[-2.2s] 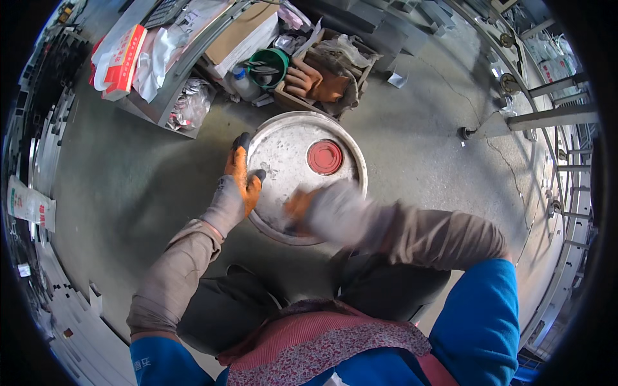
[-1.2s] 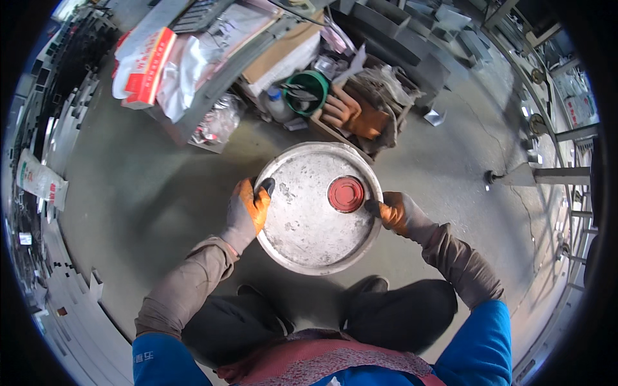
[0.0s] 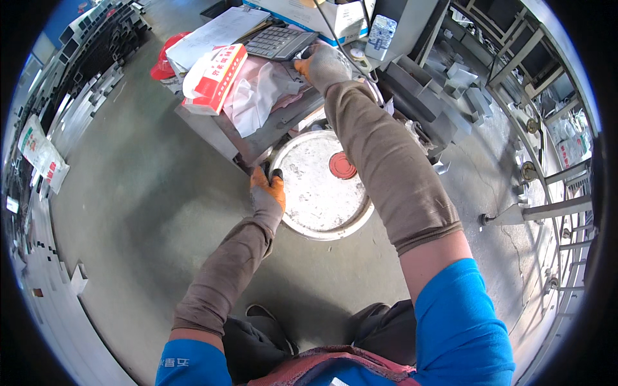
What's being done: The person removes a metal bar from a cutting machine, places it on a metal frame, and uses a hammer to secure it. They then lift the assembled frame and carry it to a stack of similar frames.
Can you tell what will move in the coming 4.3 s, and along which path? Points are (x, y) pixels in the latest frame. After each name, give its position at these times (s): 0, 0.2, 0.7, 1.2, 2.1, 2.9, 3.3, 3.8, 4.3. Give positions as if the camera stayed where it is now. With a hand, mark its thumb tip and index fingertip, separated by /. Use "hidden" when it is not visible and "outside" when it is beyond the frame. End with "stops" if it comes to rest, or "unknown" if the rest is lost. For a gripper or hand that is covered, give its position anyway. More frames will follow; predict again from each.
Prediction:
white bucket with red cap: (322, 185) (324, 185) (320, 179) (314, 172) stops
small clear plastic bag: (303, 56) (313, 64) (289, 81) (408, 216) (510, 204) (519, 293) (562, 70) hidden hidden
small clear plastic bag: hidden hidden (279, 232) (279, 232) (330, 195) hidden hidden hidden hidden
left hand: (271, 177)/(256, 162) (275, 175)/(265, 162) (271, 169)/(263, 156) (240, 194)/(240, 196) (310, 219)/(310, 184) outside/(337, 371) (574, 151)/(560, 116) unknown
right hand: (291, 61)/(305, 51) (316, 70)/(323, 67) (288, 94)/(297, 83) (412, 223)/(407, 209) (518, 206)/(505, 214) (523, 294)/(512, 304) (565, 73)/(563, 75) unknown

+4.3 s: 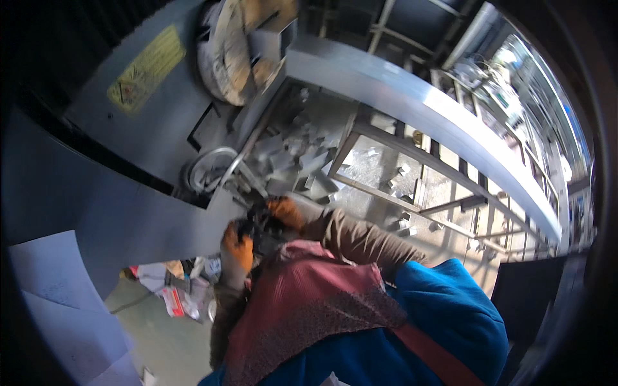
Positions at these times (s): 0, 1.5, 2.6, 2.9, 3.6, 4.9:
small clear plastic bag: hidden (256, 108) (267, 93) (266, 88) hidden (374, 68)
left hand: (246, 233)/(237, 218) (251, 123)/(250, 112) (255, 97)/(256, 89) (252, 103)/(254, 95) (267, 107)/(266, 103) (277, 117)/(274, 109)
right hand: (260, 208)/(254, 211) (277, 103)/(266, 101) (282, 92)/(273, 90) (284, 85)/(277, 85) (293, 88)/(277, 87) (383, 67)/(384, 64)

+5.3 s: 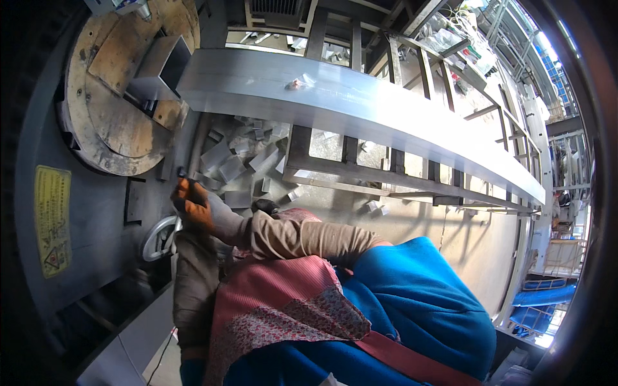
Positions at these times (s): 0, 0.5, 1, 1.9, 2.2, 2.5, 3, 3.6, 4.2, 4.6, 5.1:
pair of orange and grey work gloves: hidden (215, 216) (261, 141) (396, 100) (395, 99) (390, 101) (397, 92) stops
left hand: (202, 179)/(194, 177) (184, 189)/(181, 191) (272, 139)/(258, 117) (155, 25)/(149, 31) (152, 27)/(149, 30) (142, 41)/(139, 41) (176, 180)/(171, 173) (181, 266)/(174, 263) (201, 293)/(195, 292) (207, 296)/(198, 294) (209, 297)/(204, 296)
right hand: (184, 204)/(178, 191) (248, 232)/(235, 229) (258, 100)/(252, 118) (422, 87)/(415, 95) (423, 86)/(416, 95) (405, 96)/(408, 90) (417, 73)/(435, 60) (153, 29)/(152, 30) (154, 27)/(151, 32) (164, 19)/(153, 29) (164, 20)/(154, 28)

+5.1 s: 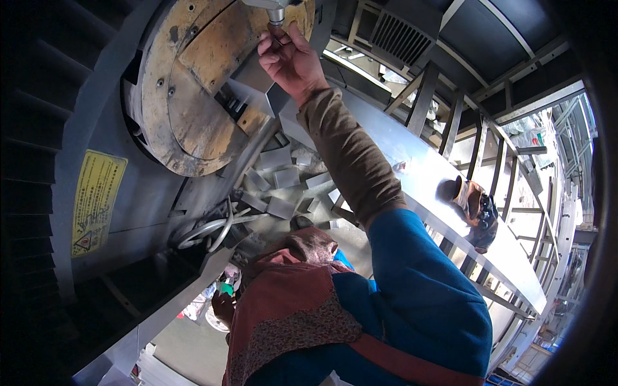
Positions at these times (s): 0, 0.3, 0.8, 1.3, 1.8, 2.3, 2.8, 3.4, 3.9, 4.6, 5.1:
small clear plastic bag: (401, 166) (401, 166) (401, 166) (401, 166) (401, 166) (401, 166) (401, 166) (401, 166) (401, 166) (406, 168) (359, 202)
dark worn nozzle: (276, 27) (277, 29) (277, 26) (275, 27) (276, 26) (277, 28) (279, 32) (318, 111) hidden hidden hidden
left hand: (226, 296)/(222, 293) (228, 296)/(224, 295) (226, 293)/(220, 290) (228, 294)/(225, 291) (235, 293)/(230, 292) (231, 289)/(225, 285) (231, 289)/(225, 283) (225, 277)/(222, 271) (227, 264)/(218, 256) (293, 207)/(292, 186) (348, 202)/(352, 200)
right hand: (291, 27)/(276, 31) (290, 25)/(277, 29) (290, 23)/(270, 29) (294, 22)/(270, 26) (289, 22)/(267, 28) (286, 28)/(271, 27) (294, 39)/(284, 33) (332, 108)/(315, 112) (328, 208)/(318, 215) (411, 168)/(412, 171) (377, 207)/(371, 203)

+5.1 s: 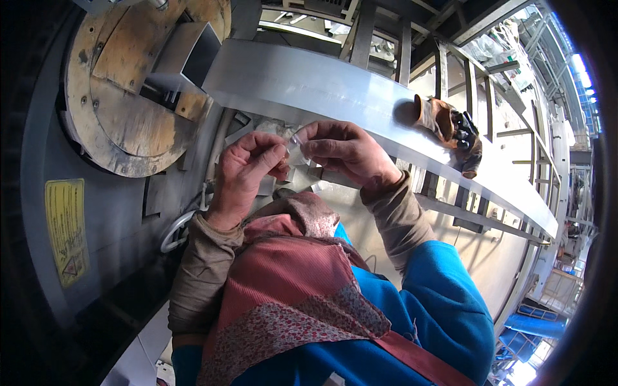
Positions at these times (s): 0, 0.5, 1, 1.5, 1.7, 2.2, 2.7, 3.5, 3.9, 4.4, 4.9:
small clear plastic bag: (293, 146) (275, 155) (265, 156) (262, 155) (261, 155) (258, 158) (253, 164) (244, 154) (236, 157) (225, 160) (223, 154)
shiny copper nozzle: hidden hidden hidden hidden hidden hidden hidden (240, 161) (230, 165) (221, 165) (220, 161)
left hand: (277, 148)/(283, 145) (262, 165)/(258, 153) (258, 168)/(258, 158) (256, 168)/(256, 156) (260, 172)/(256, 158) (254, 168)/(253, 159) (243, 164)/(249, 165) (221, 162)/(232, 149) (216, 167)/(221, 160) (210, 161)/(213, 160) (215, 166)/(211, 160)
right hand: (310, 144)/(304, 143) (286, 158)/(283, 161) (277, 154)/(270, 161) (272, 155)/(266, 160) (269, 154)/(264, 159) (264, 157)/(260, 161) (259, 162)/(261, 163) (254, 145)/(259, 139) (246, 150)/(250, 143) (237, 150)/(229, 152) (236, 147)/(228, 149)

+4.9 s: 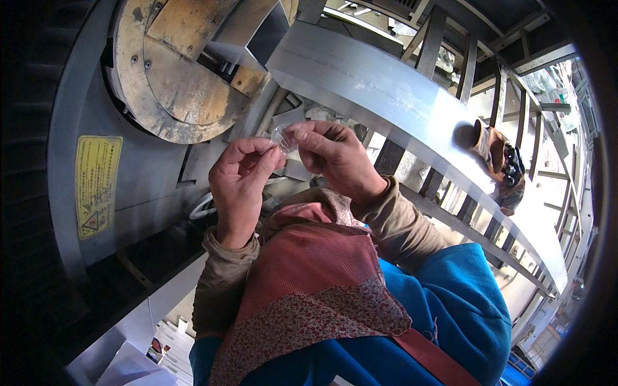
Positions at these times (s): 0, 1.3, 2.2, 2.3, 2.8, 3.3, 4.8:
small clear plastic bag: (283, 140) (282, 152) (252, 159) (251, 162) (248, 179) (243, 197) (242, 195)
shiny copper nozzle: (279, 147) (285, 153) (286, 104) (282, 102) (268, 56) outside hidden
left hand: (273, 151)/(270, 145) (277, 156)/(273, 157) (245, 165)/(243, 162) (244, 168)/(242, 164) (242, 185)/(239, 184) (239, 199)/(237, 200) (240, 197)/(237, 196)
right hand: (299, 137)/(289, 136) (293, 161)/(284, 152) (298, 101)/(290, 104) (294, 99)/(286, 102) (279, 54)/(270, 55) outside outside

